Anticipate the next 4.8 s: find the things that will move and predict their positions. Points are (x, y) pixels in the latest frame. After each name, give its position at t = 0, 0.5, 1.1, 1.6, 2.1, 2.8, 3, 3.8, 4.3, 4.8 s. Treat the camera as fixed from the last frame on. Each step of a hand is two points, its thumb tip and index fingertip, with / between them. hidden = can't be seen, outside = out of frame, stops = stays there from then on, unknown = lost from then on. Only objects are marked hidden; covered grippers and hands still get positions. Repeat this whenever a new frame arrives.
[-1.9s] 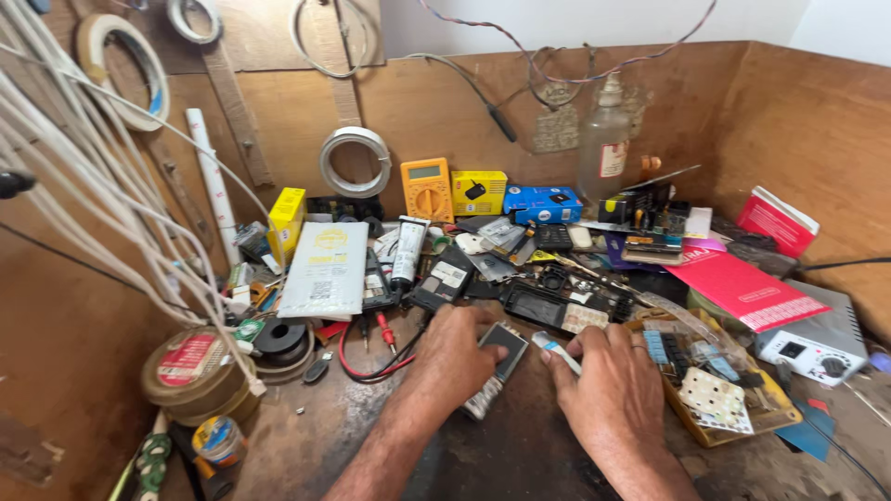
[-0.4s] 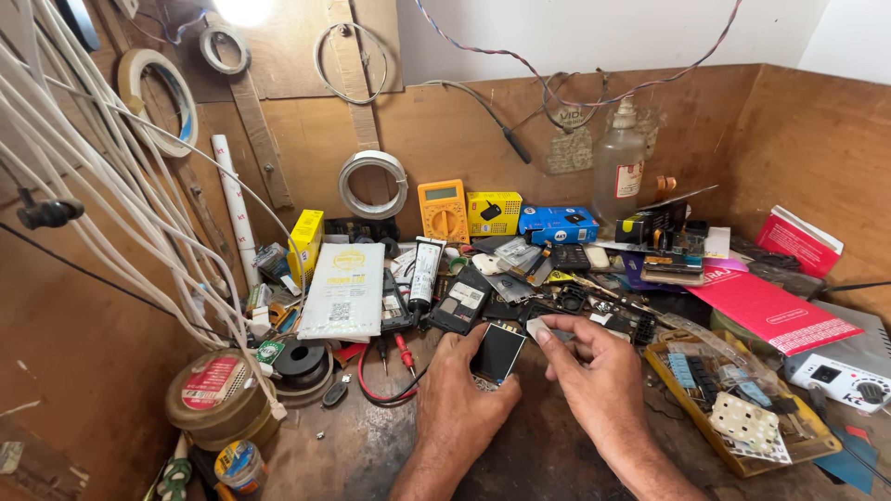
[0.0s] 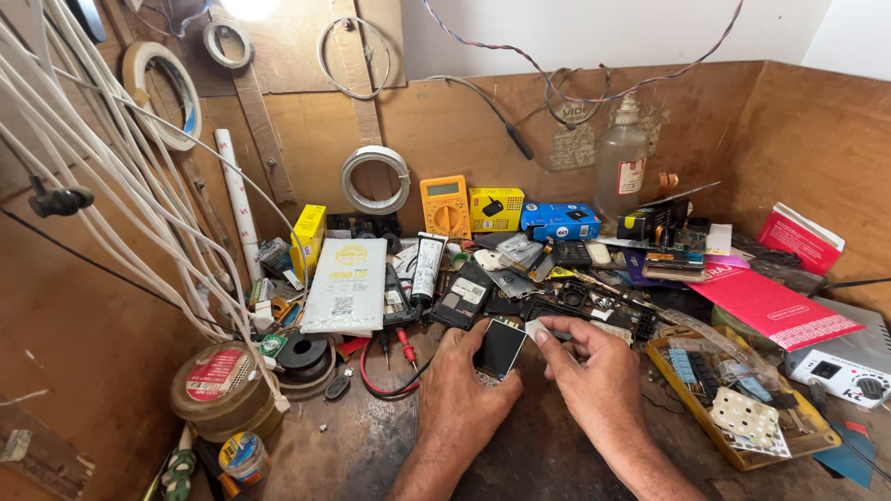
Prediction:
phone circuit board with LCD screen: (497, 354) (495, 353) (499, 354) (505, 356) (512, 363) (515, 364) (515, 367) (517, 361) (525, 358) (526, 356)
small metal blade with blue band: (546, 335) (540, 342) (554, 352) (562, 339) (541, 335) (541, 334) (539, 336) (554, 321) (580, 316) (587, 315)
left hand: (516, 371)/(487, 322) (512, 377)/(483, 324) (517, 379)/(495, 330) (523, 376)/(494, 319) (524, 386)/(505, 322) (528, 387)/(507, 323) (525, 389)/(511, 328) (538, 384)/(505, 338) (534, 390)/(501, 345) (531, 392)/(501, 346)
right hand: (538, 337)/(540, 324) (532, 348)/(534, 334) (534, 351)/(538, 334) (562, 345)/(566, 340) (542, 334)/(542, 328) (544, 339)/(539, 328) (545, 340)/(540, 328) (553, 332)/(548, 340) (573, 325)/(571, 337) (577, 324)/(575, 333)

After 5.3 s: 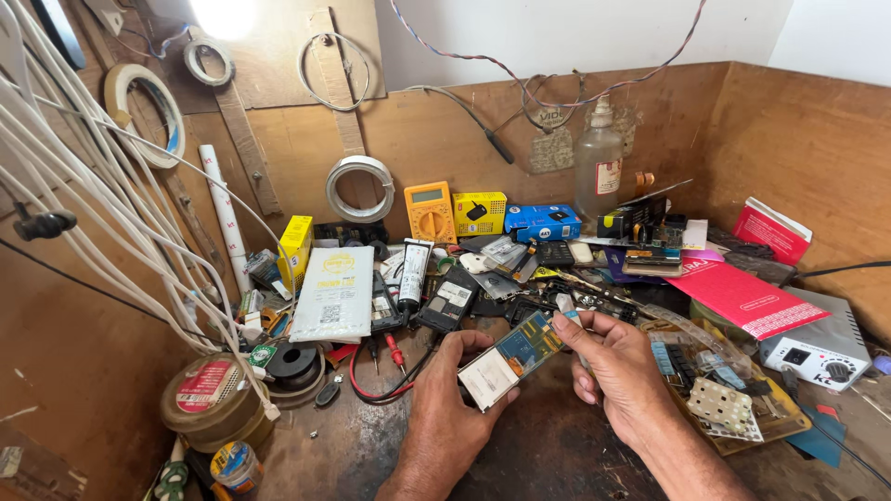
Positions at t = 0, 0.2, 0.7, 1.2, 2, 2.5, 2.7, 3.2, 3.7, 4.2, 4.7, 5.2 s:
phone circuit board with LCD screen: (511, 359) (511, 358) (517, 355) (505, 338) (500, 337) (499, 337) (499, 337) (507, 336) (511, 347) (504, 364) stops
small metal blade with blue band: (571, 315) (572, 314) (582, 314) (578, 315) (570, 319) (568, 320) (568, 319) (576, 316) (576, 319) (559, 326) (557, 328) (571, 320)
left hand: (518, 393)/(486, 344) (519, 395)/(485, 346) (524, 391)/(480, 326) (480, 371)/(449, 314) (468, 364)/(439, 306) (467, 363)/(437, 306) (466, 360)/(436, 306) (473, 358)/(447, 313) (492, 362)/(459, 316) (516, 376)/(477, 315) (520, 383)/(490, 313) (489, 382)/(461, 317)
right hand: (562, 323)/(562, 333) (564, 321)/(564, 335) (571, 317)/(572, 330) (566, 323)/(569, 327) (559, 328)/(563, 337) (558, 329)/(562, 338) (558, 329)/(563, 340) (567, 324)/(572, 336) (563, 326)/(568, 338) (549, 338)/(555, 350) (548, 340)/(551, 350) (560, 330)/(564, 340)

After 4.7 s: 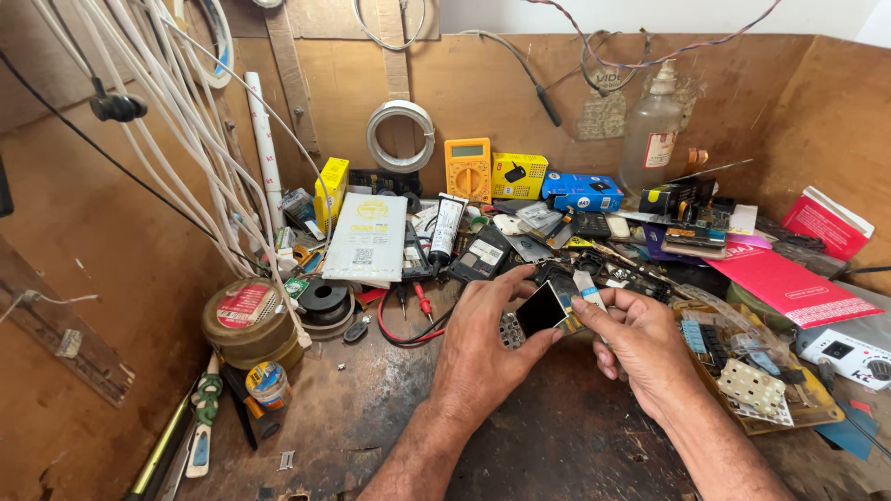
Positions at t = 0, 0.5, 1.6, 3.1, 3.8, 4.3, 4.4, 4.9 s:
phone circuit board with LCD screen: (537, 317) (535, 315) (529, 318) (523, 322) stops
small metal blade with blue band: (590, 294) (606, 288) (595, 316) (577, 324) (586, 319) (572, 329) stops
left hand: (551, 339)/(530, 267) (520, 335)/(499, 269) (520, 351)/(508, 282) (522, 355)/(503, 286) (520, 350)/(499, 283) stops
right hand: (580, 304)/(581, 316) (594, 296)/(595, 306) (565, 317)/(570, 310) (547, 326)/(552, 317) (554, 321)/(556, 316) (544, 328)/(551, 316) stops

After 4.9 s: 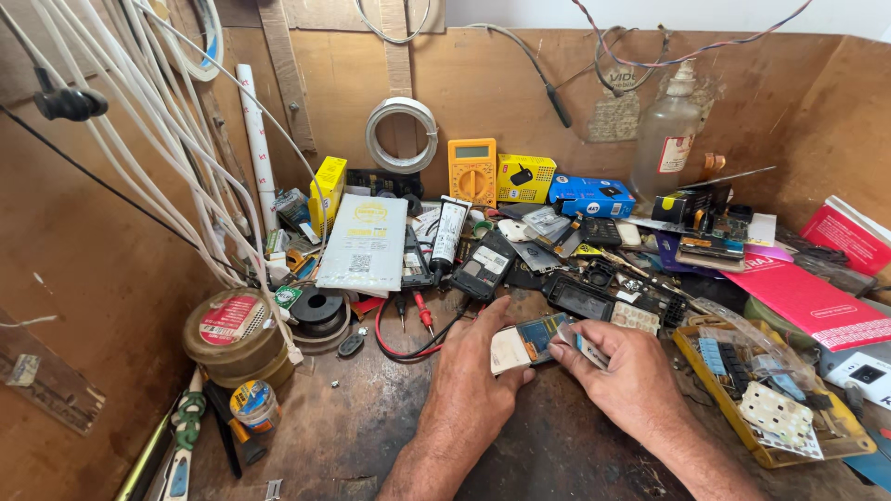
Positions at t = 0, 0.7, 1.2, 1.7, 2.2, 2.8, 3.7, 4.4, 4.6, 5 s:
phone circuit board with LCD screen: (529, 344) (526, 343) (526, 343) (526, 343) (526, 343) (526, 343) (525, 343) (523, 331) stops
small metal blade with blue band: (583, 348) (568, 353) (590, 340) (570, 352) (572, 352) (583, 344) (572, 355) (571, 338) (561, 338) (561, 340)
left hand: (528, 377)/(503, 297) (521, 369)/(503, 296) (523, 370)/(499, 298) (520, 369)/(499, 300) (522, 371)/(500, 302) (522, 369)/(500, 300) (521, 368)/(500, 300) (520, 354)/(496, 297) stops

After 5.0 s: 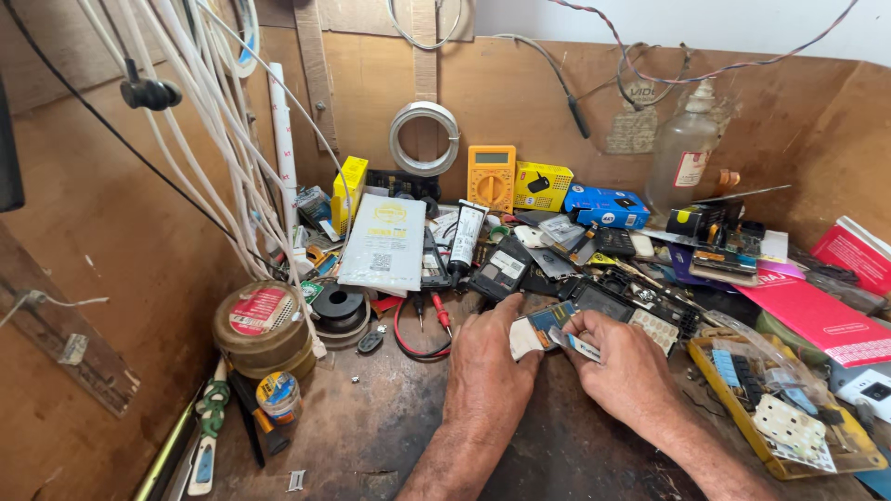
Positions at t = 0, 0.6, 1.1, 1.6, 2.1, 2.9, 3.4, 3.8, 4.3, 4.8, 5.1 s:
small metal blade with blue band: (576, 345) (582, 347) (583, 347) (587, 346) (594, 337) (608, 331) (634, 327) (637, 321) (644, 327) (672, 314) (677, 293)
right hand: (570, 350)/(572, 335) (568, 352)/(572, 338) (570, 351)/(575, 340) (572, 352)/(573, 339) (573, 335)/(579, 335) (586, 325)/(589, 328) (613, 313)/(619, 309) (605, 316)/(621, 313) (610, 323)/(624, 352) (632, 295)/(624, 313) (629, 299)/(634, 304)

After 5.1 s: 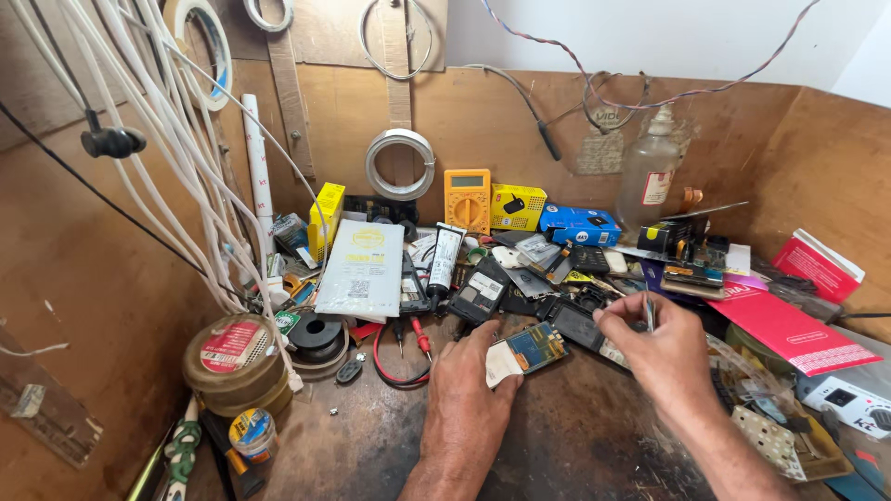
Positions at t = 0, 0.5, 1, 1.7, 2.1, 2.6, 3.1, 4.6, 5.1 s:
small metal blade with blue band: (649, 310) (648, 311) (627, 317) (577, 341) (571, 344) (579, 344) (592, 353) (608, 355) (611, 354)
right hand: (604, 317)/(609, 322) (613, 329)/(623, 332) (607, 338)/(629, 321) (541, 356)/(553, 355) (538, 359)/(554, 366) (551, 358)/(561, 364) (558, 366)/(567, 372) (577, 357)/(584, 355) (583, 361)/(589, 356)

